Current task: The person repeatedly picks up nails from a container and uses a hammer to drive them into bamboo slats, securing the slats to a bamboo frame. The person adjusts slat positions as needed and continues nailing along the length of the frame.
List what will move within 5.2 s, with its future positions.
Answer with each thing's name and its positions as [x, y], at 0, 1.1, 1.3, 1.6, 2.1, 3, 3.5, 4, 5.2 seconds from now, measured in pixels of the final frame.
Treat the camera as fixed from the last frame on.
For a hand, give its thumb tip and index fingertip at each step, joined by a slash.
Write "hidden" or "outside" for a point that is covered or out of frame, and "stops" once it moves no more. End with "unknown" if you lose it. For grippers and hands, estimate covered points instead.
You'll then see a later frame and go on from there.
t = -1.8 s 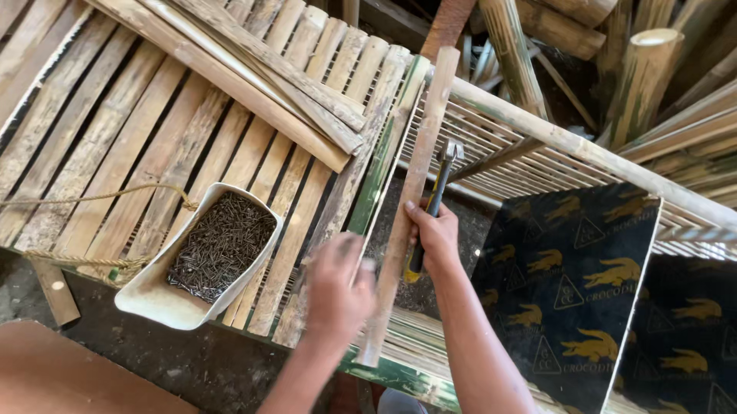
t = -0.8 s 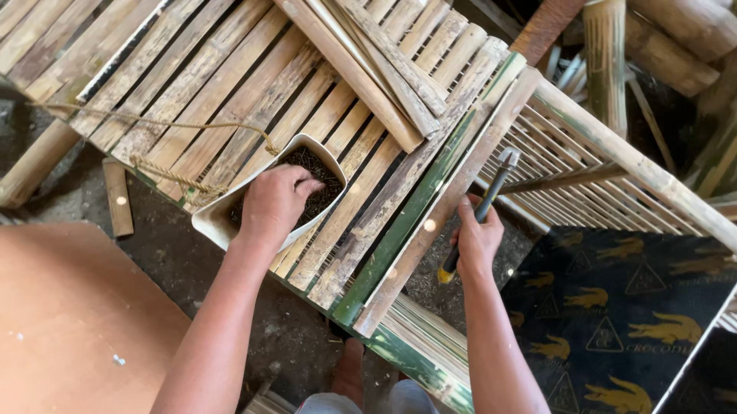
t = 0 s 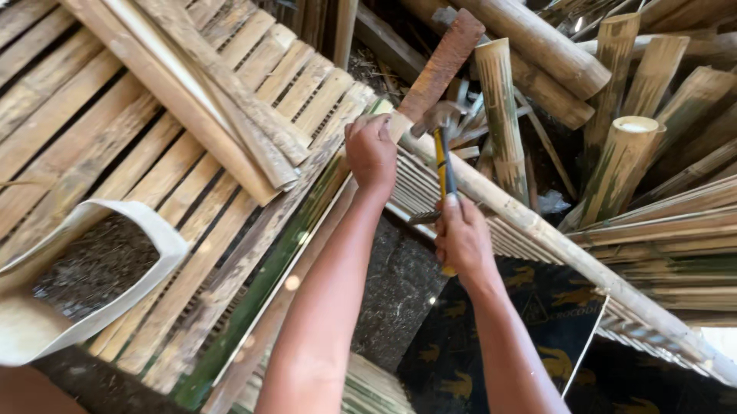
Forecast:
claw hammer with yellow and black handle: [444, 173] [447, 175] [441, 170] [447, 175] [434, 158] [252, 315] [306, 379] [316, 407] outside
grayish-brown bamboo slat: [313, 253] [308, 259] [310, 252] [309, 259] [312, 259] [322, 246] [322, 246] [329, 235] [312, 253]
left hand: [382, 126]/[384, 116] [357, 176]/[377, 152] [366, 175]/[380, 150] [369, 176]/[378, 150] [377, 171]/[382, 150] [153, 243]/[160, 243] [159, 327]/[150, 328] [232, 384]/[229, 376] [252, 384]/[193, 366]
right hand: [448, 204]/[439, 211] [443, 216]/[442, 229] [429, 194]/[435, 204] [432, 192]/[436, 201] [428, 184]/[432, 192] [258, 356]/[265, 368] outside outside outside

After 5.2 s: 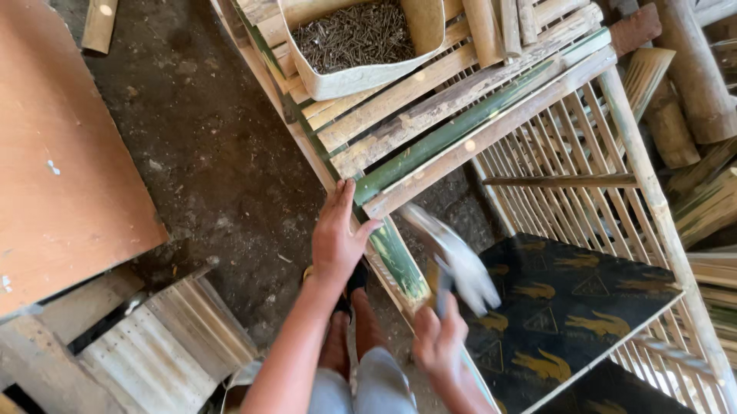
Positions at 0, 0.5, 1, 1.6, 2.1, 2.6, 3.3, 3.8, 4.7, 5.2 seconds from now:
claw hammer with yellow and black handle: [443, 282] [429, 253] [478, 27] [476, 50] [512, 92] [650, 154] [598, 95] [590, 97] [627, 129] [644, 132]
golden-tan bamboo slat: [481, 21] [481, 21] [481, 21] outside outside [493, 5] [475, 157] [476, 152] [471, 156] [469, 155]
left hand: [381, 219]/[351, 177] [365, 51]/[361, 52] [401, 37]/[395, 37] [463, 50]/[464, 48] [480, 56]/[479, 51] [562, 6]/[551, 8] [462, 183]/[466, 178] [551, 104]/[550, 103] [579, 88]/[579, 88] [567, 89]/[584, 71]
right hand: [426, 299]/[425, 295] [419, 280]/[419, 282] [465, 47]/[490, 26] [465, 82]/[480, 68] [489, 96]/[490, 101] [627, 149]/[631, 148] [581, 86]/[584, 86] [573, 90]/[577, 91] [621, 148]/[616, 156] [624, 144]/[614, 152]

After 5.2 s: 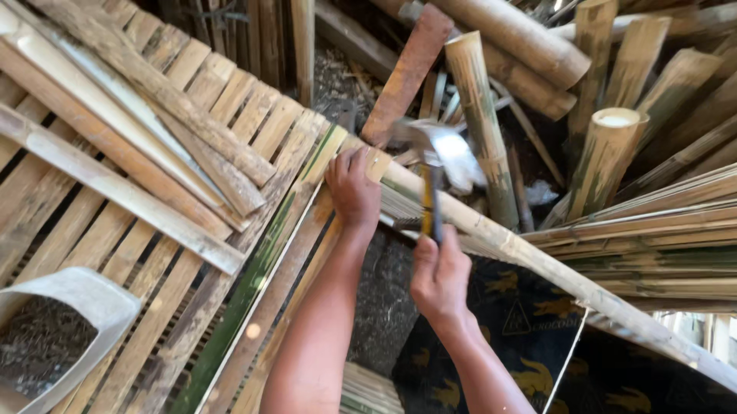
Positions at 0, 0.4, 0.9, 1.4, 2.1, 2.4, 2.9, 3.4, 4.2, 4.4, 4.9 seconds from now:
claw hammer with yellow and black handle: [432, 201] [406, 199] [256, 310] [172, 362] outside outside outside outside [301, 407] [286, 297] [235, 233]
golden-tan bamboo slat: [302, 287] [300, 299] [313, 290] [313, 290] [313, 290] [320, 277] [310, 283] [311, 284] [299, 307] stops
pale bamboo slat: [106, 184] [106, 184] [106, 184] [106, 184] [106, 184] [106, 184] [106, 184] [106, 184] [106, 184] [106, 184] [33, 153]
left hand: [360, 169]/[364, 147] [366, 165]/[365, 141] [88, 315]/[86, 298] [75, 308]/[81, 300] [192, 413]/[191, 406] outside outside outside outside [127, 381]/[118, 369] [105, 304]/[114, 302]
right hand: [417, 227]/[418, 232] [409, 226]/[417, 231] [267, 352]/[267, 362] [183, 410]/outside outside outside outside outside outside [269, 331]/[282, 309] [242, 253]/[246, 231]

